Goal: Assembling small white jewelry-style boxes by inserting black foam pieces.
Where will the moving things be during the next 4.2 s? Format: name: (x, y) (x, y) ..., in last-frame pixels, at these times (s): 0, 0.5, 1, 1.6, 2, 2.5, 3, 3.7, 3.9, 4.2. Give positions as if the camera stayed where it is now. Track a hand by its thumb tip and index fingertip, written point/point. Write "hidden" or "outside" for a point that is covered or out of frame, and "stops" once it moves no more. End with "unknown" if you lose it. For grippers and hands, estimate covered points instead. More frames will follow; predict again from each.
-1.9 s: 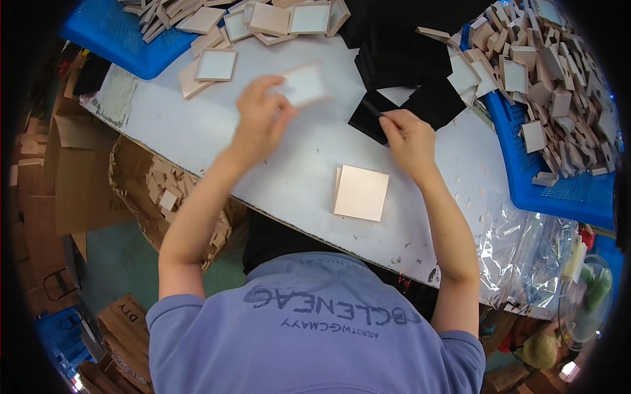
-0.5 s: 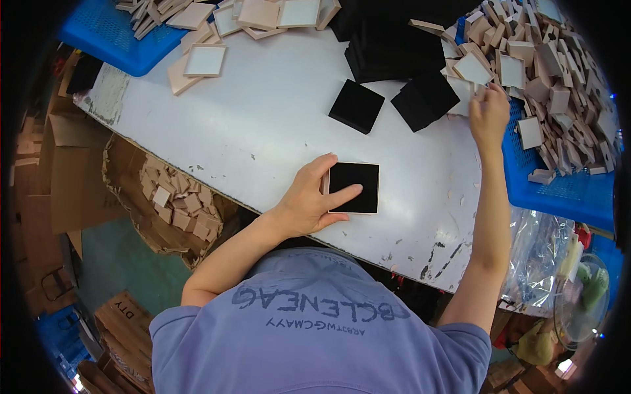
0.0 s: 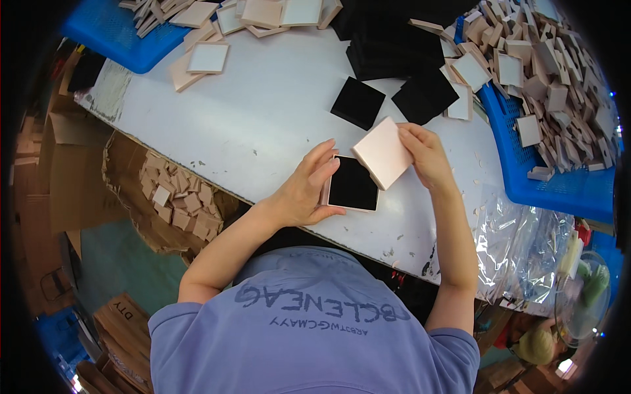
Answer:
pale pink box lid: (383, 153) (344, 183) (357, 181) hidden hidden hidden hidden hidden hidden hidden
pink box base with white interior: (208, 57) (208, 57) (208, 59) (362, 185) (360, 185) (355, 179) (357, 181) (346, 182) (343, 184) (335, 188)
black foam square: hidden hidden hidden (389, 89) (380, 145) (355, 181) (358, 182) (344, 183) (336, 185) hidden
pale pink box lid: (459, 101) (459, 101) (459, 101) (459, 101) (459, 101) (459, 101) (472, 125) (426, 159) (358, 174) (337, 187)
black foam square: hidden hidden hidden (377, 84) (366, 135) stops
left hand: (344, 213)/(341, 159) (342, 215)/(357, 166) (234, 73)/(218, 60) (350, 212)/(337, 201) (354, 217)/(348, 169) (353, 217)/(348, 157) (349, 213)/(369, 197) (337, 212)/(346, 186) (334, 214)/(329, 164) (327, 212)/(337, 168)
right hand: (400, 129)/(389, 128) (346, 182)/(351, 145) (373, 128)/(368, 105) (400, 110)/(399, 103) (387, 164)/(382, 154) (396, 172)/(398, 166) (475, 140)/(476, 142) (417, 189)/(427, 142) (359, 209)/(362, 157) (340, 222)/(337, 176)

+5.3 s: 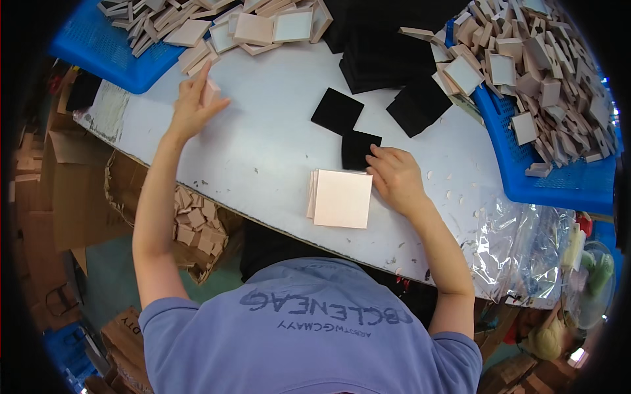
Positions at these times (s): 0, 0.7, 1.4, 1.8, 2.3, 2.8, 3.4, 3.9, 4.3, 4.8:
closed pale pink box: hidden hidden hidden hidden hidden hidden hidden (336, 202) (263, 171) (163, 218)
pink box base with white interior: (208, 94) (349, 207) (347, 201) (350, 204) (348, 198) (351, 199) (340, 201) hidden hidden hidden
black foam square: (360, 151) (371, 148) (348, 200) (350, 203) (350, 197) (351, 198) hidden hidden hidden hidden
pale pink box lid: hidden hidden (438, 82) (444, 81) (451, 179) (431, 186) (340, 199) (340, 193) (248, 169) (150, 222)
left hand: (224, 102)/(206, 63) (346, 242)/(341, 195) (347, 237)/(350, 176) (345, 238)/(366, 221) (338, 230)/(354, 212) (336, 229)/(349, 192) (334, 227)/(352, 192) (325, 217)/(330, 189) (264, 196)/(224, 164) (156, 214)/(147, 227)
right hand: (371, 172)/(370, 157) (392, 173)/(392, 165) (407, 171)/(411, 164) (446, 102)/(444, 93) (469, 162)/(461, 165) (411, 214)/(438, 168) (339, 236)/(335, 196) (358, 199)/(381, 159) (452, 218)/(478, 218) (431, 233)/(458, 215)

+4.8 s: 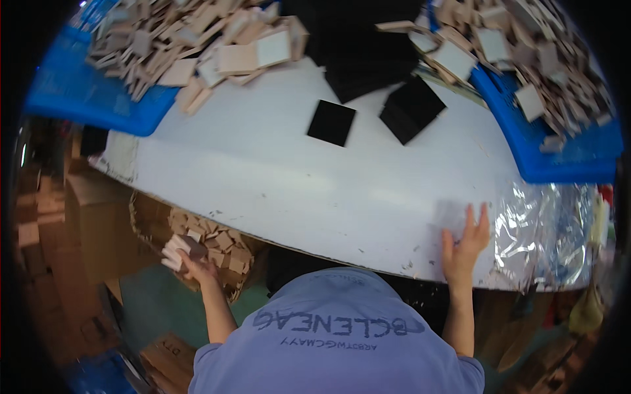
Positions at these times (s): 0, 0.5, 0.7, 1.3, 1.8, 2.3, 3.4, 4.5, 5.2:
pink box base with white interior: (238, 58) (238, 58) (237, 64) (238, 101) (328, 184) (332, 188) (334, 184) (344, 191) hidden
black foam square: (331, 122) (331, 122) (346, 128) (350, 118) (330, 183) (331, 186) (334, 182) hidden hidden
pale pink box lid: (455, 60) (455, 60) (455, 60) (455, 60) (455, 60) (455, 60) (453, 157) (340, 185) hidden
pink box base with white interior: (273, 48) (273, 48) (273, 48) (273, 48) (273, 48) (273, 48) (273, 48) (273, 48) (338, 186)
black foam square: hidden hidden hidden hidden (338, 131) (338, 131) (338, 131) (338, 131) (357, 146)
left hand: (182, 246)/(176, 258) (255, 114)/(250, 85) (249, 80)/(249, 54) (249, 125)/(236, 83) (314, 211)/(318, 165) (332, 218)/(337, 182) (332, 211)/(322, 173) (307, 168)/(297, 133) (340, 213)/(330, 205)
right hand: (447, 230)/(472, 208) (339, 153)/(339, 128) (348, 155)/(351, 136) (359, 138)/(360, 127) (354, 210)/(341, 202) (392, 122)/(392, 91) (461, 175)/(474, 164) (353, 195)/(348, 165) (386, 170)/(378, 160)

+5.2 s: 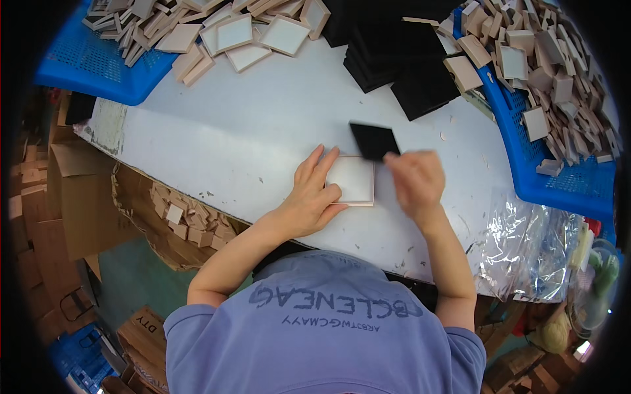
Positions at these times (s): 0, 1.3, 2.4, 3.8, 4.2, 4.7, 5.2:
pink box base with white interior: (350, 180) (362, 183) (364, 183) hidden hidden hidden hidden
black foam square: (375, 142) (361, 184) hidden hidden hidden hidden hidden
pale pink box lid: (463, 73) (461, 71) (363, 182) hidden hidden hidden hidden
pink box base with white interior: (247, 55) (247, 55) (247, 55) (370, 183) (365, 185) stops
black foam square: hidden hidden (430, 88) (369, 182) (363, 185) (361, 185) (364, 179)
pale pink box lid: (475, 51) (475, 51) (475, 51) (475, 51) (477, 52) (482, 112) (455, 158)
left hand: (341, 205)/(332, 196) (350, 212)/(371, 196) (340, 194)/(349, 150) (364, 214)/(352, 156) (360, 216)/(363, 179) (358, 215)/(342, 192) (357, 207)/(365, 172)
right hand: (397, 169)/(392, 159) (452, 85)/(474, 79) (373, 215)/(358, 183) (376, 206)/(372, 203) (472, 67)/(483, 56) (469, 127)/(491, 113) (470, 173)/(457, 135)

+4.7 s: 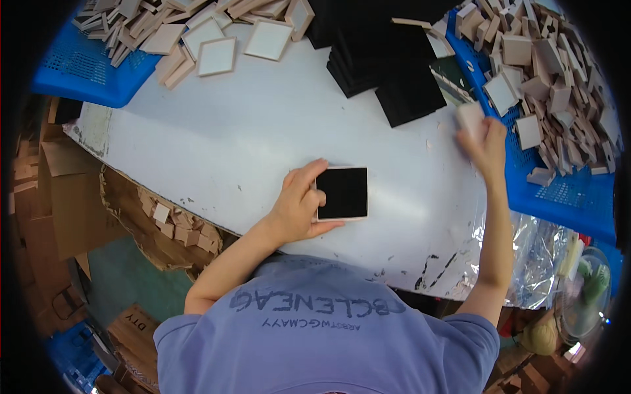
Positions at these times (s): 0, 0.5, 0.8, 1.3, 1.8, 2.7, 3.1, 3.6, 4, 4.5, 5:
pale pink box lid: (471, 120) (440, 167) (383, 169) (341, 189) (341, 189) hidden hidden hidden hidden hidden hidden
pink box base with white interior: (216, 56) (216, 56) (216, 56) (216, 56) (216, 56) (344, 195) (343, 196) (345, 196) (344, 198) (342, 197) (337, 202)
black foam square: hidden hidden hidden hidden (409, 99) (441, 107) (424, 105) (347, 190) (345, 194) (342, 192) (340, 193)
black foam square: hidden hidden hidden hidden hidden hidden (394, 142) (356, 134) stops
pale pink box lid: (501, 94) (501, 94) (501, 94) (501, 94) (501, 94) (501, 94) (501, 94) (501, 94) (499, 108) (419, 186) (360, 191)
left hand: (338, 223)/(321, 201) (337, 215)/(345, 180) (333, 216)/(330, 170) (331, 221)/(339, 170) (272, 92)/(250, 65) (336, 220)/(322, 206) (337, 217)/(329, 196) (338, 222)/(324, 160) (335, 224)/(342, 199) (333, 222)/(344, 196) (334, 221)/(337, 178)
right hand: (458, 134)/(482, 121) (456, 182)/(444, 143) (395, 203)/(387, 154) (349, 225)/(334, 195) (404, 119)/(422, 100) (444, 143)/(446, 136) (436, 133)/(436, 130) (358, 218)/(358, 211) (484, 125)/(488, 117) (433, 196)/(448, 178) (373, 207)/(382, 157)

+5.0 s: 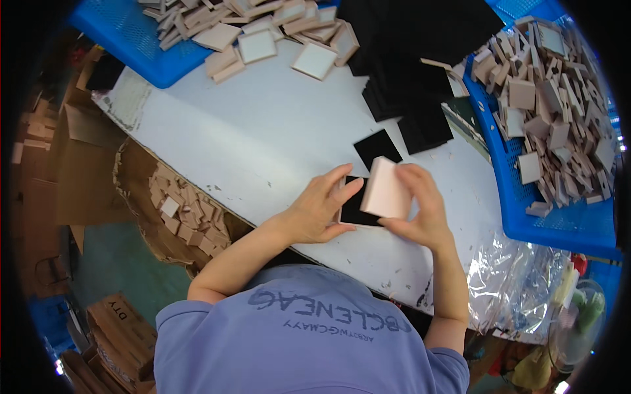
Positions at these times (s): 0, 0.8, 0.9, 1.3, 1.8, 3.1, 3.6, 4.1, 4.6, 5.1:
pale pink box lid: hidden hidden hidden (346, 190) (313, 143) (313, 143) (313, 143) (325, 140) (141, 190) hidden
pale pink box lid: hidden hidden hidden (311, 184) (348, 212) (232, 184) hidden hidden hidden hidden
pale pink box lid: (387, 189) (355, 203) (354, 203) (289, 211) (331, 169) (186, 187) hidden hidden hidden hidden
left hand: (351, 228)/(362, 184) (340, 220)/(363, 191) (341, 218)/(362, 190) (302, 203)/(296, 174) (323, 230)/(326, 191) (253, 205)/(222, 183) (305, 171)/(282, 133) (333, 163)/(323, 129) (157, 183)/(135, 184) (205, 39)/(197, 33)
right hand: (387, 218)/(401, 173) (356, 229)/(352, 200) (353, 226)/(352, 197) (349, 203)/(362, 164) (346, 226)/(361, 186) (247, 211)/(234, 174) (333, 187)/(337, 159) (372, 164)/(383, 142) (369, 169)/(380, 147) (368, 177)/(380, 153)

